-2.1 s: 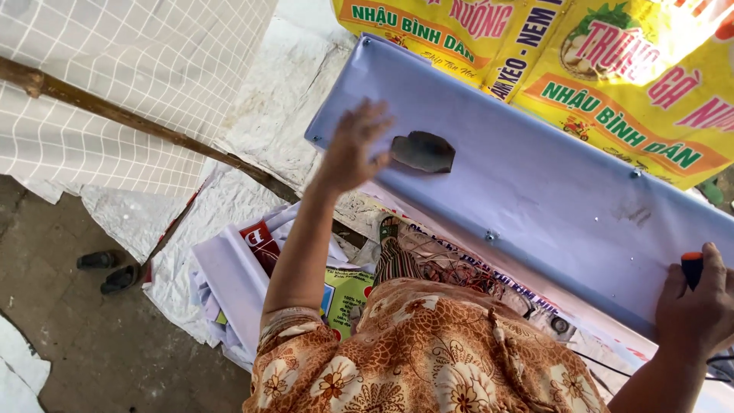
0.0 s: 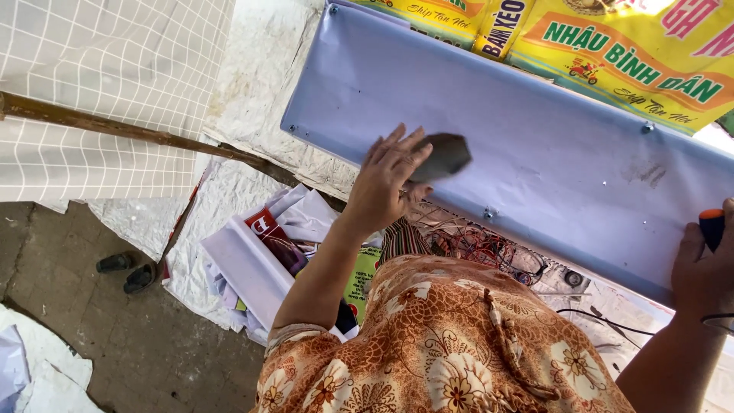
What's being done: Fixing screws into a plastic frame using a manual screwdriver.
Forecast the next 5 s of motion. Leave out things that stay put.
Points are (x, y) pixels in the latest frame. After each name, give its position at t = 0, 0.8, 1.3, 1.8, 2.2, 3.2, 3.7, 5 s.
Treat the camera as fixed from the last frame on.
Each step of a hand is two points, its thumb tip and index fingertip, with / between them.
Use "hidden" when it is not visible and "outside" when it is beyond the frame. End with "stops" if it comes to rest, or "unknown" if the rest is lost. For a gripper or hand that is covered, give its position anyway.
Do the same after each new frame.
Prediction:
dark grey sandpaper piece: (439, 157) (451, 167) stops
blue and orange screwdriver: (713, 228) (703, 228) (709, 232) (709, 234) (708, 233) (677, 216) (684, 219) (691, 221)
left hand: (424, 178)/(421, 144) (337, 126)/(332, 121) (341, 125)/(336, 118) (342, 125)/(337, 125) (335, 118)/(336, 113) (314, 120)/(313, 125) (324, 117)/(317, 111) (321, 132)/(318, 114)
right hand: (699, 224)/(731, 204) (692, 228)/(723, 204) (696, 227)/(729, 207) (698, 226)/(728, 208) (695, 226)/(726, 207) (668, 217)/(695, 193) (674, 218)/(701, 196) (681, 219)/(710, 198)

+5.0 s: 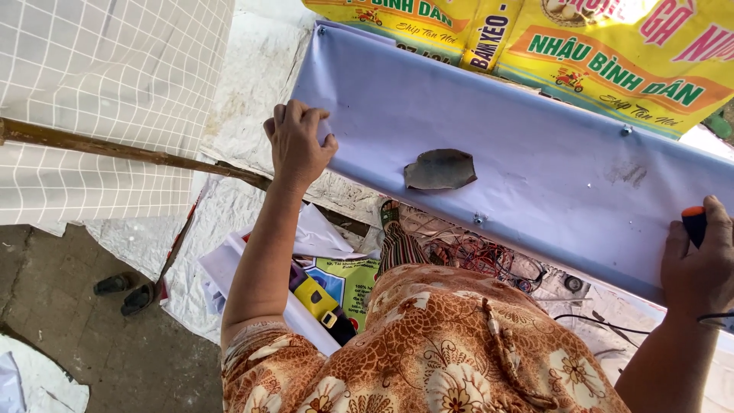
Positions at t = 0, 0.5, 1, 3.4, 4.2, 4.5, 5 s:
dark grey sandpaper piece: (439, 170) (439, 170) (439, 170) (324, 104) (320, 77) (328, 47) (340, 25)
blue and orange screwdriver: (695, 225) (697, 226) (699, 224) (711, 230) (705, 224) (694, 222) (680, 216)
left hand: (326, 135)/(323, 117) (331, 135)/(327, 125) (345, 135)/(342, 130) (326, 128)/(321, 118) (323, 102)/(313, 84) (329, 71)/(320, 52) (345, 52)/(337, 29)
right hand: (685, 223)/(713, 202) (686, 224)/(714, 201) (688, 221)/(718, 199) (697, 225)/(728, 205) (693, 219)/(722, 198) (685, 217)/(712, 196) (671, 211)/(696, 191)

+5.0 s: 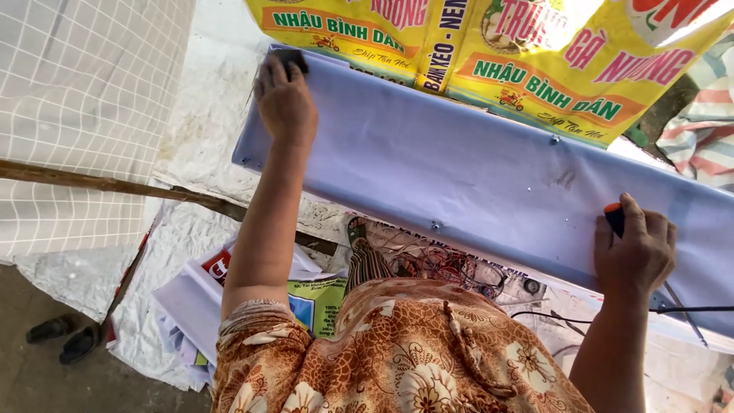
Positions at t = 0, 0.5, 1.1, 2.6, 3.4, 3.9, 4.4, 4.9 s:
dark grey sandpaper piece: (288, 63) (379, 101) (377, 142) (406, 202) (438, 162) (463, 168) (456, 177) (384, 103)
blue and orange screwdriver: (617, 221) (623, 221) (632, 224) (617, 222) (617, 234) (437, 212) (271, 155) (282, 152)
left hand: (299, 84)/(290, 63) (375, 122)/(379, 100) (370, 162)/(374, 144) (396, 225)/(403, 206) (439, 202)/(440, 160) (425, 209)/(466, 214) (288, 147)/(286, 138) (289, 142)/(291, 134)
right hand: (610, 217)/(627, 198) (614, 218)/(633, 199) (621, 221)/(645, 202) (608, 220)/(626, 200) (605, 232)/(627, 212) (414, 258)/(389, 245) (431, 210)/(450, 171) (366, 120)/(358, 102)

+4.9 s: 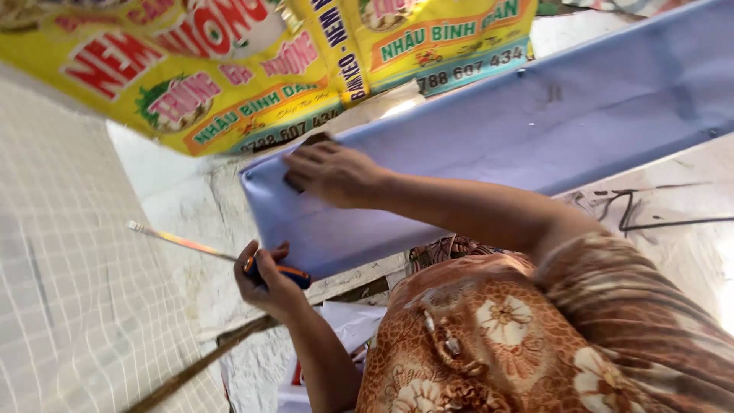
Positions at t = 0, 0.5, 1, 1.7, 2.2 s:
dark grey sandpaper piece: (310, 158) (375, 116) (542, 89) (558, 88) (507, 108)
blue and orange screwdriver: (258, 265) (253, 261) (264, 251) (249, 253) (248, 251)
left hand: (257, 253)/(255, 243) (256, 251)/(246, 238) (268, 240)/(257, 227) (253, 240)/(241, 228) (250, 240)/(240, 227)
right hand: (306, 181)/(288, 173) (373, 139)/(353, 127) (524, 109)/(514, 97) (554, 94)/(551, 87) (498, 128)/(486, 114)

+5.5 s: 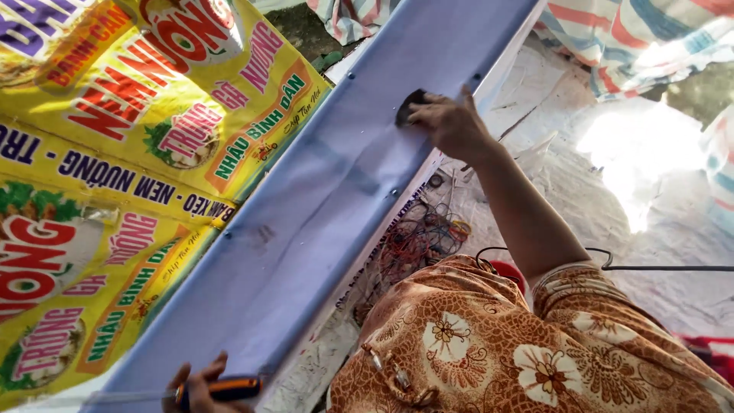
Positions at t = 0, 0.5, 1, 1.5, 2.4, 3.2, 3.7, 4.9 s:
dark grey sandpaper piece: (414, 110) (358, 192) (368, 183) (405, 120) hidden hidden hidden hidden
blue and orange screwdriver: (201, 392) (212, 387) (222, 351) (249, 354) (264, 371) outside outside outside
left hand: (201, 380)/(184, 373) (208, 380)/(195, 368) (221, 342)/(211, 336) (231, 348)/(233, 332) (242, 389)/(250, 363) outside outside outside
right hand: (419, 124)/(410, 122) (370, 204)/(358, 201) (380, 201)/(364, 195) (399, 166)/(361, 147) (297, 373)/(260, 364) outside outside outside

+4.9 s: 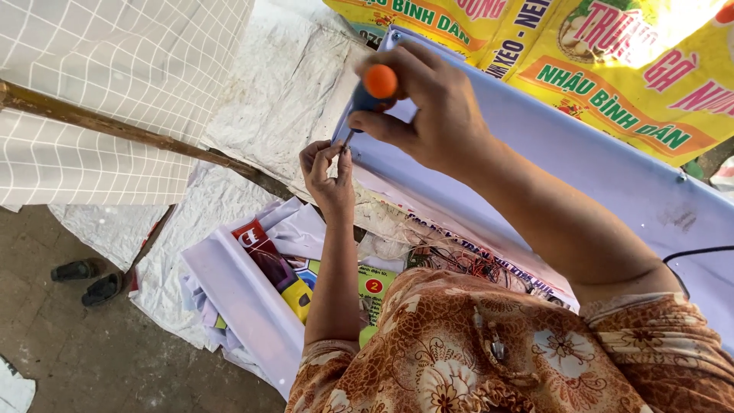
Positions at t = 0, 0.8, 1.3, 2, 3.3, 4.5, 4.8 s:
blue and orange screwdriver: (370, 95) (344, 116) (346, 89) (341, 86) (364, 66) outside outside
small metal screw: (343, 147) (338, 148) (351, 146) (356, 161) hidden hidden hidden
small metal screw: (396, 36) (396, 36) (396, 36) (396, 36) (396, 36) (423, 53) (423, 54)
left hand: (349, 151)/(344, 146) (352, 153)/(346, 146) (348, 155)/(343, 154) (352, 154)/(347, 155) (355, 155)/(350, 156) (406, 68)/(410, 56) (407, 68)/(410, 56)
right hand: (351, 118)/(366, 59) (365, 127)/(311, 115) (332, 117)/(314, 42) (321, 112)/(300, 93) (343, 79)/(343, 11) outside outside

